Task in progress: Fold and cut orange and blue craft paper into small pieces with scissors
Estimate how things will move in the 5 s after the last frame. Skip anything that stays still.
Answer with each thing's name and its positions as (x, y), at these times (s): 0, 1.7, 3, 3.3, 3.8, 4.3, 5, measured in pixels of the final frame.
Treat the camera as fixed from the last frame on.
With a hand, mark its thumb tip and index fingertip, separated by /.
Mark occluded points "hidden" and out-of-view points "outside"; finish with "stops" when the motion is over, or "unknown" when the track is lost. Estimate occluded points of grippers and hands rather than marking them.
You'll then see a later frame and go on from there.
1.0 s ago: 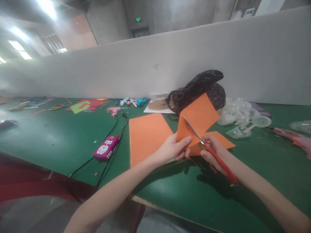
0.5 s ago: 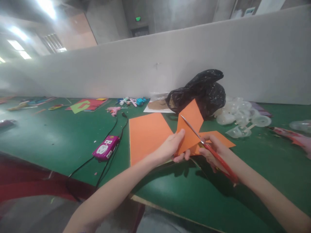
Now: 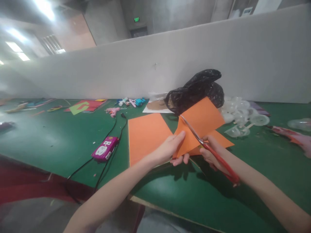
folded orange paper piece: (189, 135) (186, 137) (198, 129) (207, 123) (209, 123) (211, 131) (209, 133)
left hand: (186, 131)/(188, 158) (195, 141)/(190, 146) (204, 143)/(197, 134) (214, 136)/(206, 130) (204, 122)/(202, 129) (202, 131)/(201, 132) (204, 132)/(199, 123)

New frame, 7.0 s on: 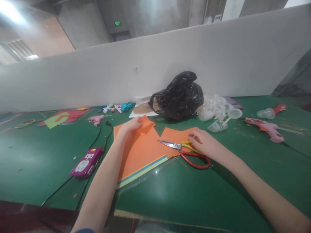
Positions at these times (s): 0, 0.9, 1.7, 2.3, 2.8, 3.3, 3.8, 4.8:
orange paper strip with folded corner: (180, 137) (180, 137) (188, 136) (187, 130) (181, 118) (177, 124) (172, 130) (194, 118)
left hand: (143, 125)/(145, 120) (143, 121)/(146, 120) (174, 139)/(173, 137) (169, 130)/(172, 131) (162, 113)/(166, 114) (162, 116)/(164, 116) (164, 120)/(167, 121) (173, 114)/(173, 108)
right hand: (190, 137)/(188, 139) (190, 144)/(189, 144) (189, 153)/(190, 152) (191, 151)/(190, 147) (186, 153)/(184, 150) (196, 133)/(193, 126) (190, 134)/(192, 116) (197, 124)/(199, 124)

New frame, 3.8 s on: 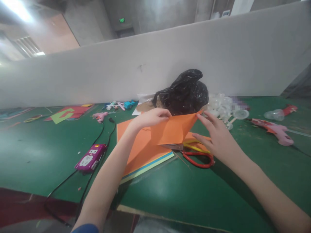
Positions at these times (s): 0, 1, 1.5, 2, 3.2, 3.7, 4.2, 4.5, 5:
red and yellow handled scissors: (189, 151) (189, 151) (189, 151) (189, 151) (200, 135) (199, 137) (197, 138) stops
orange paper strip with folded corner: (176, 129) (199, 117) (197, 112) (187, 87) (163, 90) (169, 97) (169, 104) (171, 106) (171, 106)
left hand: (168, 119)/(171, 120) (177, 112)/(178, 106) (201, 126)/(197, 136) (178, 104)/(181, 98) (158, 98)/(153, 95) (168, 109)/(164, 109) (168, 116)/(164, 115) (169, 118)/(165, 117) (170, 118)/(167, 118)
right hand: (194, 133)/(196, 115) (201, 123)/(204, 123) (201, 123)/(200, 122) (191, 141)/(190, 143) (190, 141)/(196, 138) unknown

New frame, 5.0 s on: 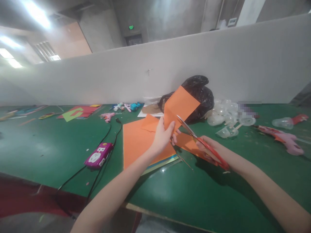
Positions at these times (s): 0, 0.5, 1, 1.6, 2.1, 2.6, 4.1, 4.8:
orange paper strip with folded corner: (178, 109) (179, 110) (178, 112) (180, 112) (180, 113) (182, 115) (186, 122) (186, 125)
left hand: (176, 121)/(173, 120) (177, 121)/(173, 121) (177, 122)/(174, 120) (178, 123)/(176, 125) (177, 123)/(176, 132) (179, 126)/(177, 133) (184, 130)/(182, 139) (186, 132)/(182, 144)
right hand: (194, 141)/(199, 146) (193, 142)/(200, 148) (191, 143)/(201, 147) (193, 144)/(200, 148) (193, 143)/(201, 148) (193, 143)/(201, 149) (194, 143)/(201, 149) (195, 145)/(202, 153)

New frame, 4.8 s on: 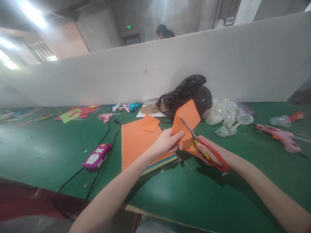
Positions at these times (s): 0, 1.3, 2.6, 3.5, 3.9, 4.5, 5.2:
red and yellow handled scissors: (202, 142) (201, 141) (199, 144) (205, 138) (197, 144) (197, 145) (198, 148)
orange paper strip with folded corner: (184, 124) (186, 130) (184, 138) (182, 140) (177, 137) (185, 145) (188, 134)
left hand: (184, 132)/(181, 144) (184, 129)/(186, 144) (184, 128)/(184, 136) (179, 126)/(182, 134) (170, 124)/(185, 132) (182, 129)/(192, 142) (187, 135)/(188, 136)
right hand: (193, 144)/(200, 152) (191, 142)/(198, 149) (191, 145)/(197, 151) (193, 137)/(202, 145) (197, 143)/(200, 142) (191, 145)/(194, 150) (193, 137)/(202, 145)

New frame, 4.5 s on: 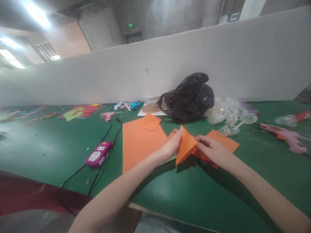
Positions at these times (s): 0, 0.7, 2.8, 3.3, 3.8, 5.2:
orange paper strip with folded corner: (185, 144) (189, 133) (147, 118) (147, 119) (147, 120) hidden
small orange paper offcut: (225, 141) (225, 141) hidden (214, 124) (172, 128) hidden
left hand: (182, 127)/(193, 141) (188, 134)/(189, 135) (147, 121)/(146, 114) (158, 120)/(158, 114) (162, 122)/(164, 125) unknown
right hand: (192, 144)/(195, 149) (194, 136)/(203, 145) unknown

